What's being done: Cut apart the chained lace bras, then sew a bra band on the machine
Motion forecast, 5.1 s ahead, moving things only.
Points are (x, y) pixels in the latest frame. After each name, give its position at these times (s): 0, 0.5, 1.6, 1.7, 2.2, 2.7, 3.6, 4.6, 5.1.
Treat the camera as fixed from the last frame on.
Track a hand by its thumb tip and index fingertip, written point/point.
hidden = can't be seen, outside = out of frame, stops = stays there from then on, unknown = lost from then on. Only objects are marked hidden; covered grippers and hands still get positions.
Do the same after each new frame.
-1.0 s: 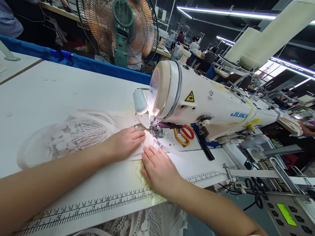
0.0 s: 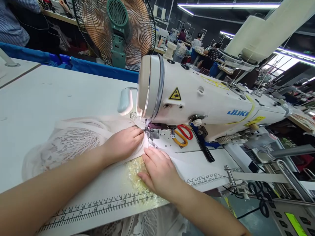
pale pink lace bra: (89, 139) (86, 141) (89, 138) (89, 138) (88, 137) (89, 139) (89, 126) (97, 107) (97, 107)
left hand: (141, 139)/(143, 138) (139, 140)/(144, 138) (140, 143)/(146, 140) (140, 143)/(145, 140) (140, 140)/(145, 138) (137, 151)/(145, 147) (133, 132)/(141, 133) unknown
right hand: (138, 173)/(141, 157) (142, 172)/(145, 158) (141, 176)/(143, 161) (141, 175)/(143, 161) (140, 175)/(142, 157) (140, 174)/(143, 155) (139, 173)/(142, 155) outside/(152, 215) outside

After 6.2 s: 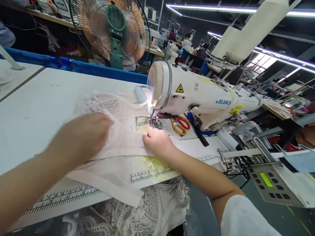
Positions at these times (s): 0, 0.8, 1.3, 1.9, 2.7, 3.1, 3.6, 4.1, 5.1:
pale pink lace bra: (111, 146) (99, 131) (100, 127) (104, 125) (104, 124) (103, 124) (103, 124) (100, 119) (98, 153)
left hand: (107, 128)/(111, 124) (150, 136)/(148, 129) (149, 134)/(148, 128) (138, 141)/(148, 138) (134, 134)/(147, 135) (136, 135)/(147, 138) (134, 134)/(146, 137) (134, 125)/(142, 128) (126, 122)/(125, 117)
right hand: (146, 139)/(146, 142) (158, 154)/(154, 147) (155, 153)/(152, 147) (153, 151)/(149, 145) (153, 152)/(149, 146) (153, 153)/(148, 146) (152, 153)/(148, 146) (152, 153)/(147, 147) (159, 140)/(160, 144)

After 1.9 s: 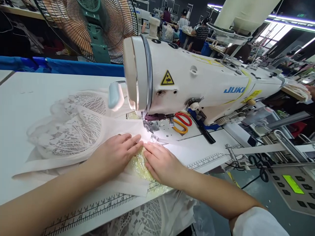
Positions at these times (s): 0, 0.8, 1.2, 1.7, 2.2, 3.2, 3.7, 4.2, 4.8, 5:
pale pink lace bra: (79, 139) (77, 138) (74, 138) (78, 137) (74, 130) (63, 187) (90, 171) (77, 162) (79, 157) (79, 154)
left hand: (128, 151)/(142, 145) (124, 142)/(141, 140) (125, 143)/(140, 144) (123, 142)/(139, 143) (124, 130)/(134, 132) (106, 133)/(107, 124) (135, 114)/(133, 114) (136, 148)/(142, 137) (140, 141)/(143, 133) (140, 141)/(143, 133)
right hand: (146, 163)/(142, 154) (147, 164)/(142, 155) (147, 164)/(142, 155) (146, 165)/(141, 155) (144, 166)/(139, 158) (154, 148)/(155, 152) (132, 158)/(132, 147) (139, 160)/(138, 150) (147, 165)/(145, 151) (148, 164)/(146, 150)

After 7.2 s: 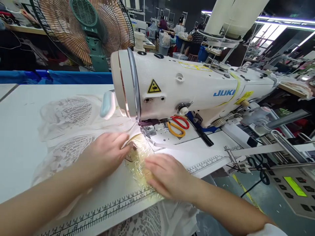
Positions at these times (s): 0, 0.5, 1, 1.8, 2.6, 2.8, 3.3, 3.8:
pale pink lace bra: (79, 149) (85, 135) (88, 125) stops
pale pink lace bra: hidden (146, 226) outside outside (59, 175) (66, 167) (66, 161) (66, 156)
left hand: (123, 150)/(125, 151) (91, 163)/(93, 150) outside outside/(62, 205) (104, 157)/(112, 153) (136, 159)/(138, 149) (138, 148)/(136, 137) (138, 144)/(136, 134)
right hand: (150, 185)/(145, 172) (172, 225)/(164, 203) (170, 218)/(167, 216) (153, 213)/(159, 201) (137, 149)/(138, 152) (147, 156)/(146, 157) (150, 166)/(145, 161) (148, 168)/(144, 163)

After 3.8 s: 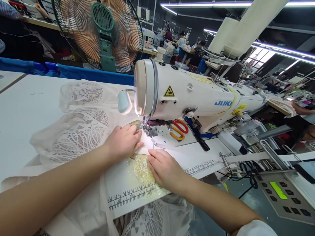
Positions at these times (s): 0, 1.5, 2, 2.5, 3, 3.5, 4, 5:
pale pink lace bra: (76, 146) (82, 144) (83, 136) (84, 146) (84, 180) (87, 170) (87, 165) (83, 155)
left hand: (142, 142)/(140, 132) (128, 146)/(139, 144) (127, 139)/(137, 140) (116, 140)/(128, 136) (57, 134)/(64, 130) (140, 132)/(142, 127) (139, 137)/(143, 136) (143, 141)/(145, 138)
right hand: (151, 165)/(147, 160) (150, 163)/(147, 160) (150, 164)/(145, 162) (116, 218)/(118, 209) (155, 167)/(148, 171) (141, 156)/(141, 153) (130, 163)/(132, 147) (143, 168)/(144, 152)

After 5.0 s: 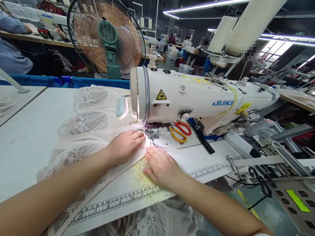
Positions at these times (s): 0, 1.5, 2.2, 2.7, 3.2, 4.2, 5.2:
pale pink lace bra: (89, 157) (87, 146) (94, 129) stops
pale pink lace bra: hidden (154, 222) (148, 231) outside outside (88, 164) (85, 151)
left hand: (143, 144)/(146, 140) (129, 146)/(128, 149) (85, 181)/(93, 162) outside/(131, 233) outside (84, 148)/(90, 135) (141, 147)/(141, 138)
right hand: (143, 170)/(144, 155) outside/(164, 230) (173, 230)/(171, 226) outside/(157, 232) outside (142, 149)/(139, 150) (147, 177)/(144, 169)

